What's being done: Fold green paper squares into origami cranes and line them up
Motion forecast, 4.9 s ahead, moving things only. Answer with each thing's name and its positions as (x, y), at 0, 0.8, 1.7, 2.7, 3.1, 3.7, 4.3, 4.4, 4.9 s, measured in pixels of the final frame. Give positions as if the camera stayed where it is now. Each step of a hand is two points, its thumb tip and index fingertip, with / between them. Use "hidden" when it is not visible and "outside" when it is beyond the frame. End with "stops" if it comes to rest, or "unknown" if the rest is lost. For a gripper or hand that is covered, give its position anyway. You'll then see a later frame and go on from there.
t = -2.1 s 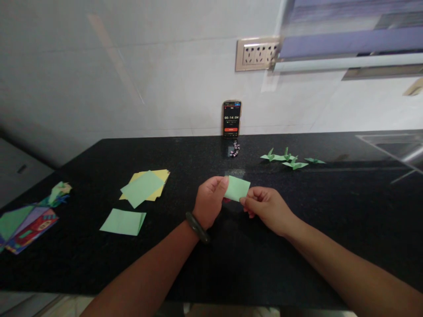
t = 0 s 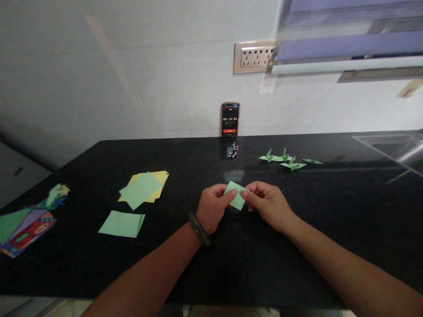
left hand: (238, 190)/(239, 191) (233, 185)/(235, 187) (234, 187)/(239, 189) (231, 186)/(233, 191) (231, 186)/(234, 191) (231, 184)/(234, 191) (233, 186)/(232, 190) stops
right hand: (241, 191)/(244, 197) (242, 195)/(246, 193) (246, 194)/(238, 190) (247, 203)/(233, 196) (244, 204)/(231, 197) (242, 205)/(232, 199) (244, 187)/(245, 195) (238, 193)/(243, 202) (235, 203)/(243, 208)

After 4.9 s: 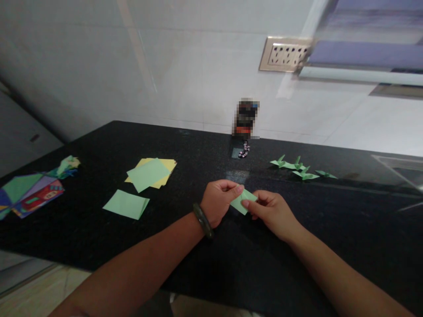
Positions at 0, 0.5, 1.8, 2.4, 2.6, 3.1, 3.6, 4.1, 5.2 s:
folded green paper square: (243, 201) (252, 198) (255, 198) (245, 190) (245, 191) (244, 190) (247, 186) (250, 191) (252, 189)
left hand: (245, 187)/(243, 190) (248, 197)/(246, 199) (243, 184)/(247, 194) (244, 189)/(248, 192) (243, 190)/(248, 193) (243, 189)/(248, 192) (247, 196)/(254, 189) (249, 200)/(256, 196) (248, 197)/(252, 200)
right hand: (242, 203)/(250, 209) (253, 191)/(255, 197) (258, 190)/(261, 200) (259, 190)/(261, 190) (257, 193)/(259, 191) (255, 193)/(256, 189) (257, 194)/(248, 191) (257, 200)/(246, 198) (256, 192)/(255, 196)

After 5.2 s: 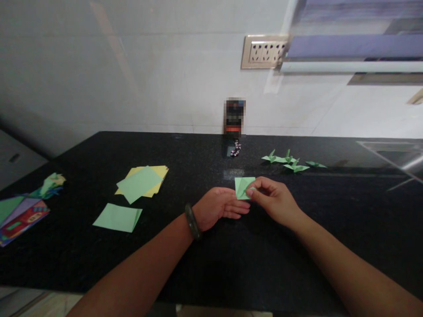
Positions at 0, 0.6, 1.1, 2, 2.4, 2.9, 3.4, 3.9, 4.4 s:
left hand: (241, 196)/(245, 199) (242, 202)/(249, 204) (248, 201)/(246, 204) (244, 195)/(243, 204) (242, 194)/(243, 202) (244, 196)/(243, 203) (246, 199)/(245, 199) (246, 194)/(240, 207) (234, 179)/(240, 195)
right hand: (248, 190)/(248, 194) (246, 189)/(248, 192) (245, 192)/(246, 195) (247, 189)/(248, 189) (247, 188)/(250, 189) (245, 191)/(245, 194) (247, 191)/(254, 199) (243, 194)/(251, 203) (247, 190)/(255, 198)

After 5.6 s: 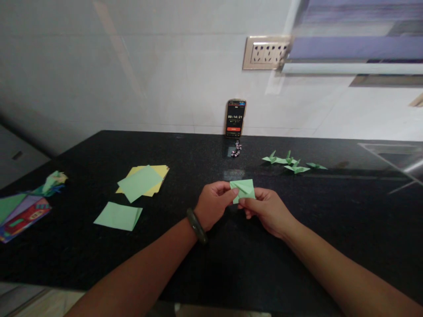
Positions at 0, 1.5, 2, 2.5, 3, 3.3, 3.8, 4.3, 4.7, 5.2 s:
folded green paper square: (243, 191) (236, 196) (236, 197) (235, 199) (234, 199) (233, 200) (233, 200) (231, 202) (230, 200) (229, 199)
left hand: (241, 190)/(241, 194) (237, 186)/(239, 191) (235, 186)/(237, 193) (234, 187)/(236, 194) (234, 186)/(237, 193) (233, 186)/(235, 195) (232, 186)/(235, 194) (235, 185)/(235, 195) (231, 183)/(232, 192) (231, 182)/(232, 190)
right hand: (239, 201)/(240, 203) (245, 196)/(237, 190) (245, 199)/(239, 194) (242, 200)/(237, 198) (242, 200)/(235, 200) (242, 200)/(236, 201) (241, 199)/(235, 201) (239, 200)/(232, 202) (236, 200)/(234, 198) (238, 202)/(230, 202)

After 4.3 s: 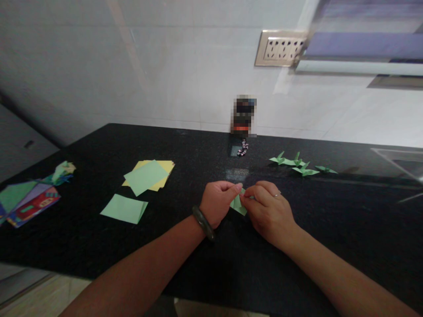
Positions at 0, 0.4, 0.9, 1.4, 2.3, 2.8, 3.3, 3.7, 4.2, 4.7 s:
left hand: (244, 185)/(243, 194) (240, 182)/(240, 191) (239, 181)/(239, 189) (239, 181)/(239, 187) (241, 181)/(239, 190) (246, 187)/(242, 188) (241, 184)/(244, 187) (240, 182)/(243, 186) (241, 184)/(243, 188) (240, 182)/(239, 188)

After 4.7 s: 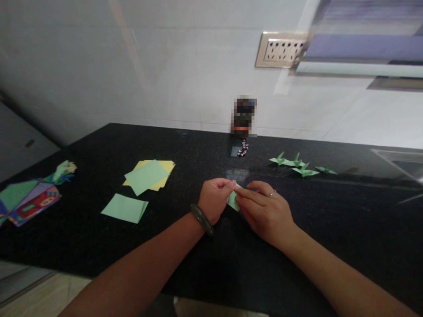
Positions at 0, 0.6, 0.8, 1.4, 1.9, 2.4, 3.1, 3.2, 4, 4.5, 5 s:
folded green paper square: (235, 198) (241, 201) (241, 199) (246, 200) (246, 201) (247, 201) (248, 191) (247, 190) (249, 181) stops
left hand: (239, 182)/(238, 189) (244, 186)/(244, 192) (240, 183)/(242, 188) (248, 188)/(247, 193) (249, 193)/(248, 198) (246, 183)/(246, 196) (244, 181)/(250, 190) (246, 186)/(250, 187) (250, 190)/(254, 179) (243, 187)/(250, 188) (250, 195)/(251, 199)
right hand: (242, 203)/(235, 200) (241, 196)/(242, 206) (243, 200)/(240, 201) (241, 200)/(247, 206) (242, 203)/(249, 209) (245, 203)/(252, 209) (255, 198)/(245, 192) (254, 199)/(244, 192) (256, 191)/(251, 190) (256, 190)/(255, 194) (257, 188)/(255, 190)

